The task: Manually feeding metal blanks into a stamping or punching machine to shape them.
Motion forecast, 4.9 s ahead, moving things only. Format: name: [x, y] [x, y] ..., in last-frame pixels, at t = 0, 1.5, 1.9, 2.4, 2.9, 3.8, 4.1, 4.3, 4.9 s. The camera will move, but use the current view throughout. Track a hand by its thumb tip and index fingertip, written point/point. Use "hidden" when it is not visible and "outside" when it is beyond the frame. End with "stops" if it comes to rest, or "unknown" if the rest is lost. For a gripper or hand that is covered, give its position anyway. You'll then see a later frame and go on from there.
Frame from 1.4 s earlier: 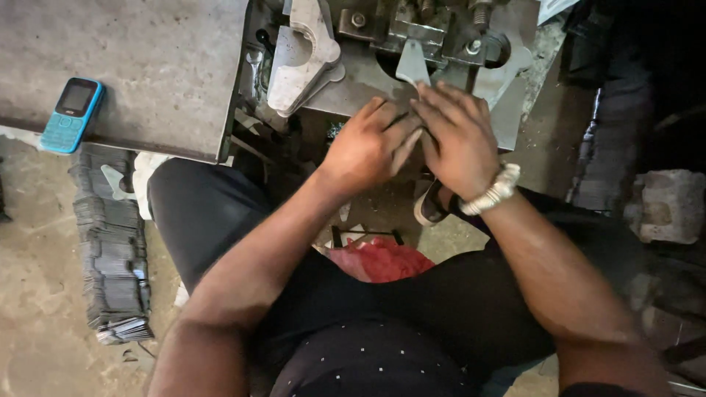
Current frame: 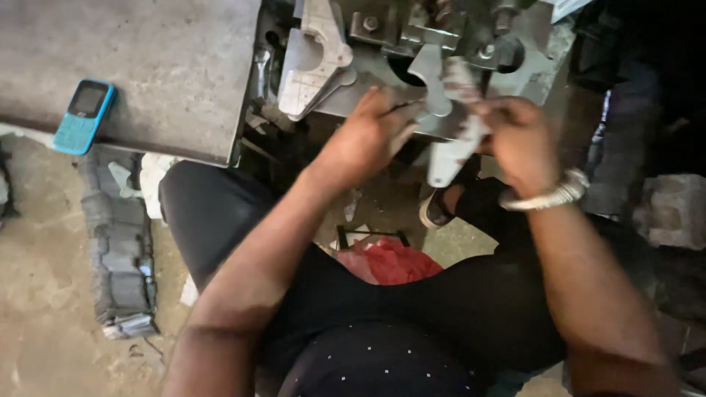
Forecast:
V-shaped metal blank with rust marks: [472, 119] [520, 66] [520, 66] [520, 66] [520, 66] hidden hidden hidden hidden
V-shaped grey metal blank: [435, 97] [436, 113] [402, 117] [428, 103] [429, 90] [545, 79] [549, 87] [554, 90] [537, 69]
V-shaped grey metal blank: [329, 55] [329, 55] [329, 55] [329, 55] [328, 46] [429, 95] [444, 122] [442, 110] [444, 99]
left hand: [411, 130]/[424, 102] [352, 79]/[341, 50] [317, 81]/[315, 57] [316, 83]/[315, 54] [311, 85]/[314, 59] [416, 132]/[421, 103] [430, 162]/[432, 131] [427, 153]/[433, 121] [429, 141]/[432, 110]
right hand: [482, 108]/[476, 109] [437, 108]/[429, 114] [408, 105]/[399, 115] [433, 91]/[420, 99] [435, 75]/[425, 85] [550, 82]/[540, 88] [555, 75]/[547, 82] [561, 72]/[552, 83] [541, 56]/[542, 56]

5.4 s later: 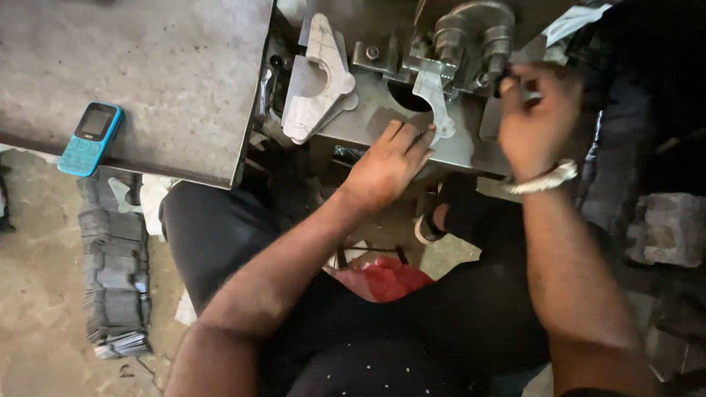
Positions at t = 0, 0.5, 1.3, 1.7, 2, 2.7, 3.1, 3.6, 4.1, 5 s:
V-shaped grey metal blank: [440, 121] [426, 121] [432, 118] [435, 119] [452, 133] [516, 94] [513, 93] [507, 90] hidden hidden
V-shaped grey metal blank: [336, 82] [336, 82] [336, 82] [337, 75] [418, 130] [434, 121] [433, 120] [431, 134] [472, 113] [525, 111]
V-shaped grey metal blank: hidden hidden hidden hidden [328, 115] [328, 115] [328, 115] [317, 96] [340, 105] [420, 116]
left hand: [429, 157]/[433, 129] [417, 155]/[422, 134] [321, 116]/[317, 92] [328, 106]/[325, 84] [390, 155]/[402, 131] [419, 158]/[426, 129] [419, 160]/[428, 131] [340, 134]/[323, 96] [340, 146]/[335, 113] [412, 151]/[418, 122]
right hand: [509, 86]/[520, 70] [426, 148]/[416, 117] [437, 100]/[425, 110] [438, 106]/[427, 114] [460, 126]/[453, 125] [529, 78]/[531, 74] [470, 131]/[459, 105] [431, 125]/[424, 129] [467, 109]/[462, 97] [537, 94]/[535, 96]

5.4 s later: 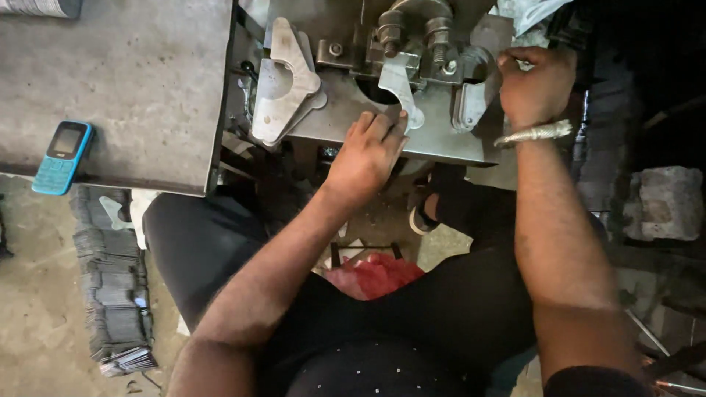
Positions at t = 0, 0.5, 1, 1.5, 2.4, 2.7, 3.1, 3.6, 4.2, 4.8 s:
V-shaped grey metal blank: [409, 110] [401, 110] [412, 115] [414, 113] [503, 84] [500, 79] [500, 79] [500, 79] [500, 79] hidden
V-shaped grey metal blank: [303, 82] [303, 82] [303, 82] [315, 76] [414, 110] [413, 110] [412, 108] [417, 112] [412, 109] [517, 96]
V-shaped grey metal blank: hidden hidden hidden hidden [312, 80] [312, 80] [312, 80] [312, 80] [309, 73] [422, 106]
left hand: [404, 147]/[405, 117] [402, 146]/[396, 123] [301, 125]/[286, 93] [300, 113]/[297, 88] [404, 148]/[406, 117] [404, 150]/[408, 117] [402, 153]/[403, 128] [307, 112]/[297, 84] [306, 107]/[304, 81] [410, 144]/[414, 115]
right hand: [504, 58]/[513, 55] [411, 141]/[398, 111] [411, 103]/[403, 111] [415, 100]/[407, 107] [516, 61]/[515, 60] [508, 70]/[521, 59] [410, 144]/[399, 112] [418, 96]/[409, 108] [412, 92]/[402, 101] [526, 88]/[523, 89]

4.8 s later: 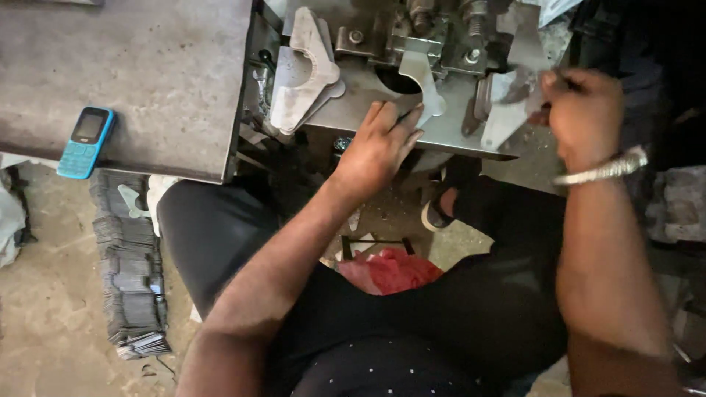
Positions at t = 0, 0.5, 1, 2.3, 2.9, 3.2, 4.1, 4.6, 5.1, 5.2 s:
V-shaped grey metal blank: [532, 86] [517, 67] [517, 67] [517, 67] [517, 67] [517, 67] hidden hidden hidden hidden
V-shaped grey metal blank: [429, 99] [426, 105] [414, 114] [426, 109] [423, 95] [422, 97] [518, 76] [513, 67] stops
V-shaped grey metal blank: [321, 72] [321, 72] [321, 72] [321, 72] [324, 59] [366, 94] [423, 105] [425, 105] [408, 124] [422, 122]
left hand: [417, 139]/[421, 108] [413, 143]/[417, 110] [407, 150]/[402, 124] [305, 106]/[300, 77] [323, 96]/[315, 67] [356, 129]/[351, 96] [410, 141]/[412, 108] [412, 143]/[414, 110] [365, 129]/[355, 97] [329, 104]/[313, 70]
right hand: [541, 78]/[538, 78] [533, 43]/[540, 34] [423, 142]/[408, 114] [427, 89]/[417, 100] [426, 78]/[414, 88] [426, 81]/[413, 91] [537, 46]/[539, 41] [456, 108]/[449, 87] [413, 138]/[412, 135] [416, 114]/[411, 121]

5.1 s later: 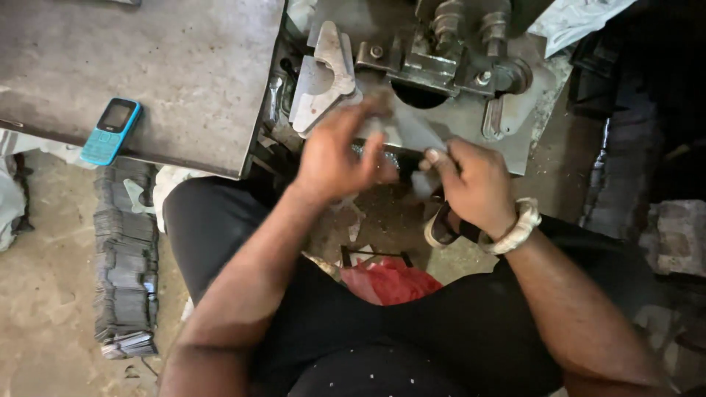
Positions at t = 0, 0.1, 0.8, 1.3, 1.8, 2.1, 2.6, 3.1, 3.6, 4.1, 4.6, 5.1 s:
V-shaped grey metal blank: [428, 141] [441, 141] [431, 114] [506, 129] [536, 90] [536, 88] [536, 88] [536, 88] [536, 88] hidden hidden hidden
V-shaped grey metal blank: [341, 81] [341, 81] [344, 84] [438, 113] [444, 113] [442, 112] [419, 145] [438, 115] [439, 113] [554, 97] [538, 82] [538, 82]
V-shaped metal blank with rust patches: hidden hidden hidden [350, 85] [350, 85] [350, 85] [350, 85] [350, 85] [413, 116] [444, 112] [442, 109] [430, 127]
left hand: [385, 143]/[378, 111] [352, 116]/[340, 83] [327, 118]/[330, 91] [424, 146]/[432, 123] [427, 149]/[433, 120] [427, 149]/[434, 119] [400, 151]/[397, 119] [340, 114]/[336, 93] [388, 145]/[395, 122] [429, 148]/[435, 121] [427, 153]/[436, 122] [422, 156]/[428, 124]
right hand: [431, 156]/[430, 152] [435, 132]/[429, 139] [434, 100]/[424, 108] [513, 119]/[506, 120] [550, 67]/[552, 63] [487, 115]/[484, 96] [434, 159]/[429, 140] [441, 97]/[430, 106] [444, 102]/[434, 109] [570, 86]/[566, 87] [541, 75]/[549, 62] [438, 146]/[430, 120]

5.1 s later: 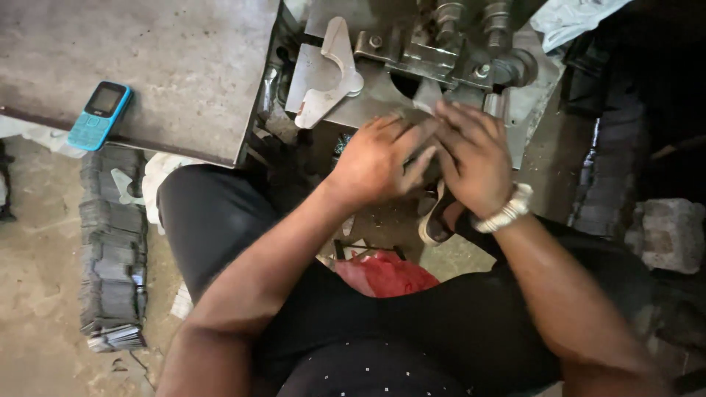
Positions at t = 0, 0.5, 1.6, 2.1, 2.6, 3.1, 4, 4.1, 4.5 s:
V-shaped metal blank with rust patches: [435, 124] [442, 108] [558, 104] [554, 77] [554, 77] [554, 77] [554, 77] [554, 77] hidden
V-shaped grey metal blank: [347, 79] [347, 79] [445, 109] [447, 105] [435, 109] [448, 109] [476, 125] [524, 112] [546, 85]
V-shaped metal blank with rust spots: hidden hidden [354, 76] [354, 76] [354, 76] [354, 76] [442, 107] [447, 102] [446, 110]
left hand: [424, 153]/[431, 120] [338, 107]/[331, 82] [431, 143]/[435, 114] [427, 147]/[436, 112] [426, 151]/[428, 127] [342, 107]/[334, 81] [415, 143]/[422, 119] [422, 143]/[436, 122] [427, 147]/[435, 117]
right hand: [440, 143]/[434, 116] [443, 91]/[434, 103] [568, 93]/[564, 95] [562, 70]/[565, 58] [440, 143]/[431, 109] [445, 89]/[438, 100] [484, 113]/[477, 114] [530, 108]/[526, 107] [570, 60]/[572, 54]

